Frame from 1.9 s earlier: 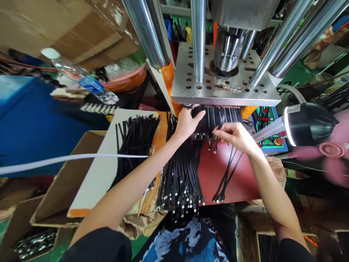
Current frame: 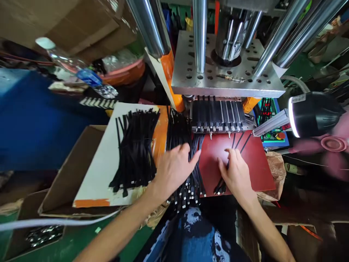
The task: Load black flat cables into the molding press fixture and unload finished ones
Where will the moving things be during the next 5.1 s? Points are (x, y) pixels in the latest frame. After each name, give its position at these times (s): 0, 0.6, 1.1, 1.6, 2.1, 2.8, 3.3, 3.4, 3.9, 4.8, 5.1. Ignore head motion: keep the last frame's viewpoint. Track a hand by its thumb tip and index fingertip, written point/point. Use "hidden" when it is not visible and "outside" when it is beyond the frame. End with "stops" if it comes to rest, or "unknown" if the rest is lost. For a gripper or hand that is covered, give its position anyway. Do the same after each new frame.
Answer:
pair of black flat cables: (230, 160) (231, 166) (229, 178) (224, 183) (215, 157) (227, 118) (230, 117) (230, 117) (230, 117) (232, 114) (232, 114)
left hand: (198, 148)/(191, 152) (209, 172)/(204, 182) (222, 204)/(215, 216) (233, 172)/(227, 178) (222, 132)/(219, 138) (218, 134)/(224, 127) (225, 139)/(229, 127) (226, 139)/(230, 126) (229, 129)/(228, 115) (189, 156)/(184, 162) (189, 156)/(186, 163)
right hand: (222, 154)/(223, 148) (230, 180)/(231, 186) (227, 185)/(221, 189) (222, 181)/(218, 189) (208, 186)/(215, 195) (222, 110)/(227, 118) (224, 110)/(227, 114) (226, 110)/(227, 111) (233, 112)/(225, 107) (231, 168)/(231, 170) (235, 169)/(234, 173)

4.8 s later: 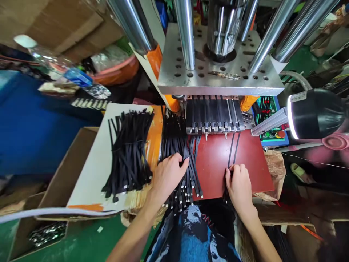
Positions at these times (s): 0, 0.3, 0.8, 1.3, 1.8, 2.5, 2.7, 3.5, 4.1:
pair of black flat cables: (230, 156) (228, 161) (216, 173) (211, 172) (229, 178) (225, 194) (225, 194) (226, 178) (237, 120)
left hand: (185, 159)/(180, 165) (185, 159)/(182, 167) (215, 184)/(210, 191) (210, 183)/(209, 189) (217, 196)/(214, 204) (234, 192)/(225, 189) (235, 189)/(222, 182) (246, 163)/(235, 167) (224, 105)/(222, 104)
right hand: (228, 170)/(229, 172) (233, 171)/(232, 175) (221, 196)/(224, 203) (212, 205)/(217, 208) (223, 191)/(221, 193) (218, 194)/(212, 200) (218, 193)/(212, 197) (223, 170)/(224, 181) (239, 122)/(248, 132)

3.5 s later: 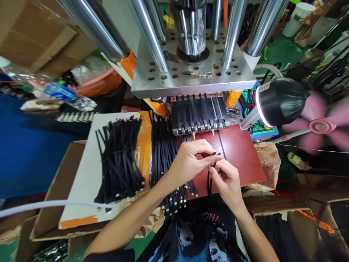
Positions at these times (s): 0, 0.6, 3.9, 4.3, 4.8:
pair of black flat cables: (210, 173) (220, 117) (223, 114) hidden hidden
left hand: (226, 156)/(219, 161) (207, 103)/(205, 103) unknown
right hand: (210, 166)/(213, 177) (219, 118)/(231, 127) (240, 181)/(238, 185) (238, 192)/(232, 193) (281, 232)/(279, 233)

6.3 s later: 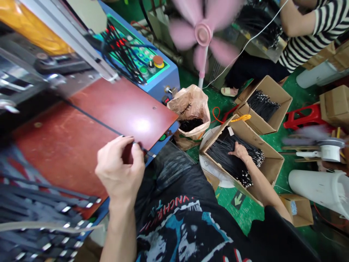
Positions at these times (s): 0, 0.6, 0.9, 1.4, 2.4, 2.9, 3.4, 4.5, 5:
thick bundle of black cables: (237, 154) (238, 155) (238, 153) (237, 153) (243, 152) (264, 156) (323, 170) (83, 167) (116, 133)
left hand: (138, 146)/(136, 137) (140, 145)/(140, 140) (141, 146)/(141, 141) (141, 145)/(143, 142) (142, 145)/(144, 143) (142, 145)/(141, 141) (145, 158)/(138, 142) (134, 171)/(134, 154) (119, 136)/(121, 127)
right hand: (229, 153)/(235, 146) (233, 153)/(236, 147) (234, 152)/(236, 148) (233, 151)/(235, 147) (244, 157)/(243, 154) unknown

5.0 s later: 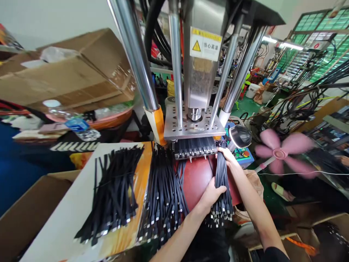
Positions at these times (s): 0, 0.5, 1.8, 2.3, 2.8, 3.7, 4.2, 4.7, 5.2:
thick bundle of black cables: (221, 183) (218, 180) (212, 183) stops
small bunch of molded black cables: (195, 146) (195, 146) (207, 160) (204, 205) (199, 228) (122, 184) (118, 185) stops
pair of black flat cables: hidden hidden hidden hidden hidden hidden hidden (222, 180) (223, 168)
left hand: (227, 188)/(225, 182) (212, 198)/(208, 180) (167, 199)/(172, 176) (210, 223)/(212, 241) (211, 242)/(218, 253) (83, 220)/(91, 204) (177, 186)/(174, 192) (177, 182)/(170, 191) (180, 184)/(179, 199)
right hand: (216, 144)/(214, 148) (223, 150)/(220, 148) (214, 168)/(213, 171) (215, 180)/(214, 183) (252, 231)/(242, 230) (134, 170)/(142, 167) (218, 181)/(222, 189) (218, 182)/(221, 190) (216, 178)/(221, 189)

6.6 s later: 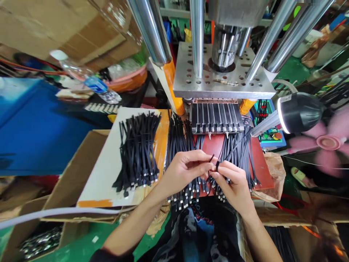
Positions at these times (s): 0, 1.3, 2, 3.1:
pair of black flat cables: (214, 171) (197, 118) (199, 119) (196, 118)
left hand: (214, 165)/(215, 165) (193, 135)/(201, 130) (203, 138)/(204, 122) (191, 156)/(188, 164)
right hand: (213, 173)/(212, 182) (191, 107)/(201, 115) (212, 121)/(203, 116) (236, 160)/(239, 168)

